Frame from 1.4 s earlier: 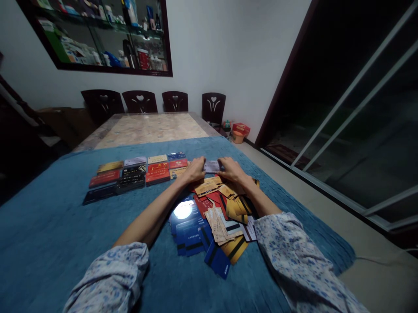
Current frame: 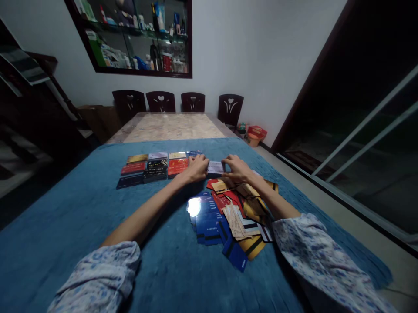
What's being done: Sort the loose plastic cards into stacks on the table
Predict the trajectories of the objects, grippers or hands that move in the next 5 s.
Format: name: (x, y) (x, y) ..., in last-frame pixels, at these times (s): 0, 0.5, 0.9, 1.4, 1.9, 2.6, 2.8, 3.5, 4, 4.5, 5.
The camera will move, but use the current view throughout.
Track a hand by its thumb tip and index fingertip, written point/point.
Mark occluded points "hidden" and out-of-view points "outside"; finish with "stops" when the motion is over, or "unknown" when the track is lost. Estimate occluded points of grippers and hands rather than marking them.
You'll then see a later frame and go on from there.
lavender card stack: (215, 168) (194, 166) (177, 165) (162, 158) (156, 154) stops
left hand: (204, 172)/(208, 169) (183, 174)/(189, 167) (170, 172)/(174, 166) (156, 164)/(159, 160) (150, 161)/(152, 157) unknown
right hand: (222, 175)/(220, 165) (202, 173)/(201, 164) (189, 170)/(187, 163) (174, 163)/(173, 158) (167, 159)/(167, 154) (167, 159)/(167, 156) (167, 158)/(167, 156) (166, 159)/(166, 157) stops

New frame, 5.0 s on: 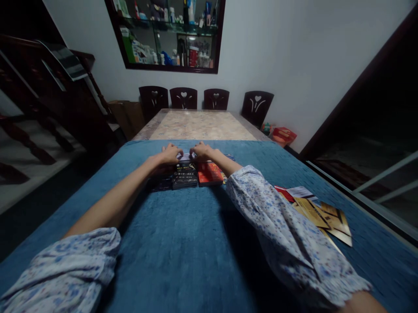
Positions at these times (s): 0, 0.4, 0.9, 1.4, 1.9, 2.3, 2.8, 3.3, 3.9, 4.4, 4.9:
gold card stack: hidden hidden (259, 200) (259, 200) (262, 197) (264, 198) (263, 196) (262, 192) (261, 190) (261, 189) (258, 187)
left hand: (177, 161)/(183, 157) (184, 157)/(185, 158) (204, 165)/(209, 164) (236, 181)/(243, 179) (259, 199)/(256, 198) (265, 213)/(259, 208) (261, 206)/(259, 206) (251, 194)/(257, 195) (250, 194)/(260, 185) (248, 193)/(259, 183) (248, 194)/(257, 179)
right hand: (193, 161)/(190, 155) (197, 161)/(193, 161) (218, 165)/(213, 167) (258, 180)/(252, 181) (272, 195)/(267, 194) (279, 207)/(268, 201) (278, 204)/(268, 201) (281, 196)/(268, 189) (277, 198)/(268, 184) (275, 197)/(265, 182) (271, 197)/(266, 179)

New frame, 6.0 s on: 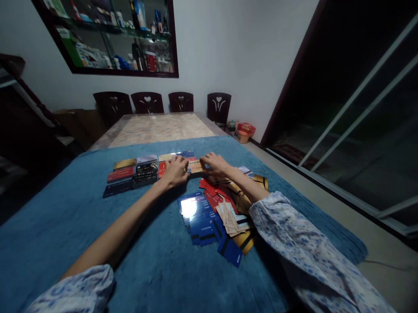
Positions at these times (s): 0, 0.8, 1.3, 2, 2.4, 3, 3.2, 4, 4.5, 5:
left hand: (187, 174)/(189, 167) (183, 175)/(183, 173) (183, 175)/(183, 174) (182, 176)/(185, 175) (184, 174)/(188, 172) (185, 173)/(188, 174) (185, 173)/(188, 175) (198, 177)/(202, 174) (205, 187)/(211, 187) (197, 187)/(205, 186)
right hand: (203, 172)/(200, 163) (197, 173)/(197, 169) (197, 172)/(196, 169) (198, 173)/(197, 171) (198, 173)/(196, 171) (201, 170)/(199, 168) (208, 170)/(204, 168) (230, 178)/(228, 179) (222, 185)/(219, 187) (210, 196)/(212, 190)

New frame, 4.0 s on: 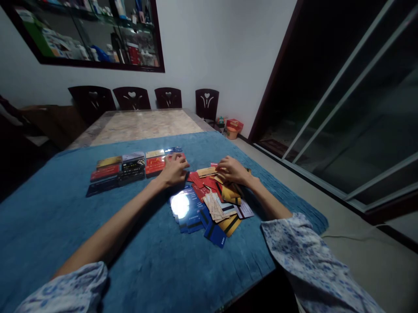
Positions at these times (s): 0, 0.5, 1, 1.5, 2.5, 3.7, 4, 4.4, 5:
red card stack: (197, 181) (200, 184) (197, 182) (195, 181) (195, 179) (199, 173) stops
left hand: (186, 172)/(190, 169) (193, 181)/(199, 180) (185, 182)/(193, 180) (185, 181)/(191, 180) (185, 176)/(189, 180) (189, 172)/(193, 172) (192, 174)/(194, 174) (186, 173)/(193, 170) (191, 178)/(197, 171)
right hand: (217, 171)/(215, 173) (208, 178)/(206, 180) (198, 189)/(200, 183) (197, 189)/(198, 187) (199, 183)/(197, 183) (206, 177)/(200, 176) (208, 174)/(205, 174) stops

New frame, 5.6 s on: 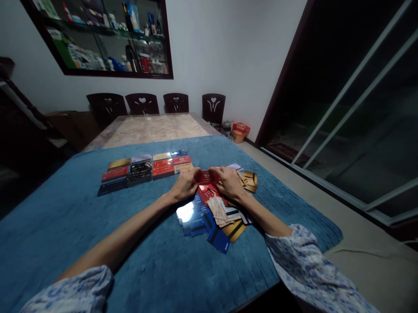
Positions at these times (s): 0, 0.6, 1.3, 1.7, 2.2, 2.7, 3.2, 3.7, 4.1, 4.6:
red card stack: (206, 177) (205, 176) (199, 171) (189, 163) (181, 154) (181, 154) (181, 155) (181, 156) (182, 155) (185, 157)
left hand: (196, 183)/(202, 175) (198, 185)/(201, 173) (193, 180)/(196, 170) (185, 173)/(187, 167) (178, 164)/(179, 160) (177, 163)/(177, 162) (175, 164)/(175, 164) (174, 165)/(177, 165) (176, 164)/(179, 163) (176, 162)/(177, 165)
right hand: (214, 181)/(209, 170) (212, 183)/(208, 169) (210, 180)/(206, 168) (201, 172)/(198, 164) (193, 163)/(191, 157) (191, 162)/(188, 158) (191, 162)/(189, 160) (191, 161)/(188, 161) (192, 161)/(187, 161) (201, 159)/(193, 157)

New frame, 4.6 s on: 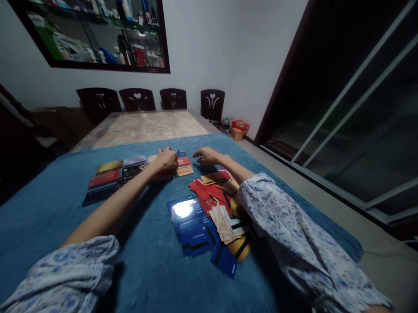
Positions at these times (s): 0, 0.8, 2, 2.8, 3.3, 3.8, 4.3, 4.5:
gold card stack with dark stripe: (212, 178) (212, 178) (212, 178) (210, 172) (210, 173) (209, 172) stops
left hand: (173, 164)/(174, 167) (188, 171)/(188, 176) (206, 183)/(205, 186) (199, 174)/(206, 173) (198, 177)/(205, 168) (199, 179)/(204, 168) (200, 178)/(202, 167) (198, 178)/(201, 168)
right hand: (201, 160)/(192, 158) (220, 169)/(214, 169) (219, 180)/(215, 179) (221, 172)/(213, 167) (220, 174)/(213, 166) (219, 172)/(211, 164) (215, 177)/(211, 164) (214, 177)/(210, 164)

